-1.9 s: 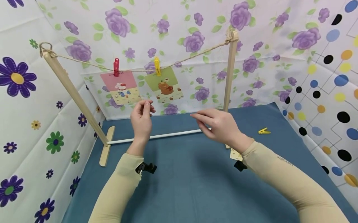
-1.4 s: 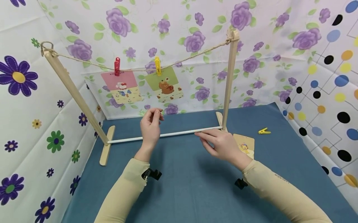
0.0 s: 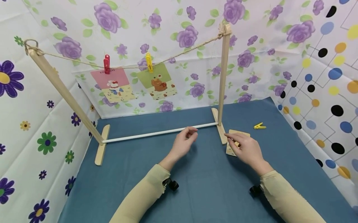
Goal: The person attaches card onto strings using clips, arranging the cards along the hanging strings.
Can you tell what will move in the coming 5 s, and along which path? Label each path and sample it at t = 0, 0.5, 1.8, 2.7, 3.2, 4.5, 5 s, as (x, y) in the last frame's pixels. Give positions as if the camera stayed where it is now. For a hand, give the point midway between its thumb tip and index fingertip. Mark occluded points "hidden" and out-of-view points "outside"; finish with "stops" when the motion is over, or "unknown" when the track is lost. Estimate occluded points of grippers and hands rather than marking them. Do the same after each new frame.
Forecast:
tan cartoon card: (238, 142) (238, 142) (238, 142) (242, 142) (243, 142) (246, 139) (247, 138)
left hand: (195, 131) (210, 139) (236, 143) (237, 142) (236, 142) (240, 139) (235, 130)
right hand: (223, 137) (235, 134) (255, 126) stops

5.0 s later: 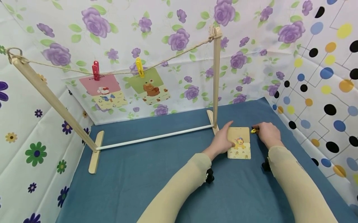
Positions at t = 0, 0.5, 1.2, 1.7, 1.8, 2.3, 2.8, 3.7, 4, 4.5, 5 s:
tan cartoon card: (239, 143) (237, 139) (230, 146) (220, 141) (218, 139) (210, 135) (204, 131) (196, 127) (195, 126) (195, 127) (192, 126)
yellow clothespin: (255, 131) (255, 131) (256, 131) (255, 130) (255, 131) (254, 130) (254, 128) (251, 123) (250, 122) (248, 122) (246, 120)
left hand: (230, 132) (225, 131) (220, 142) (211, 136) (209, 135) (200, 132) (194, 129) (187, 126) (186, 125) stops
right hand: (252, 128) (252, 128) (252, 128) (252, 128) (252, 128) (252, 128) (251, 127) (248, 124) (247, 123) (246, 122) (245, 120)

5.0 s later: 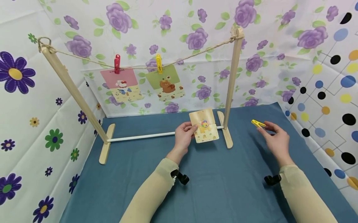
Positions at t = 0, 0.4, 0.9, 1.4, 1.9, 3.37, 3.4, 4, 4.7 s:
tan cartoon card: (204, 126) (202, 124) (202, 123) (202, 121) (202, 119) (205, 113) (205, 112) (208, 104) (209, 92)
yellow clothespin: (258, 124) (258, 118) (256, 114) (256, 110) (254, 106) (249, 96) (249, 95) (245, 84) (238, 68)
left hand: (194, 124) (193, 123) (192, 122) (192, 120) (192, 118) (195, 112) (195, 111) (197, 104) (197, 93)
right hand: (257, 124) (257, 119) (255, 116) (256, 112) (255, 106) (252, 94) (252, 93) (247, 82) (241, 64)

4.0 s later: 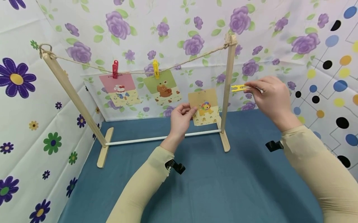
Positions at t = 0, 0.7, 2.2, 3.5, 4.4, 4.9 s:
tan cartoon card: (204, 107) (205, 96) (203, 88) (201, 84) (203, 88) (204, 88)
yellow clothespin: (239, 88) (232, 73) (214, 57) (212, 51) (213, 59) (213, 62)
left hand: (193, 107) (194, 97) (191, 89) (190, 85) (192, 89) (193, 89)
right hand: (242, 86) (235, 69) (217, 51) (215, 47) (215, 56) (213, 58)

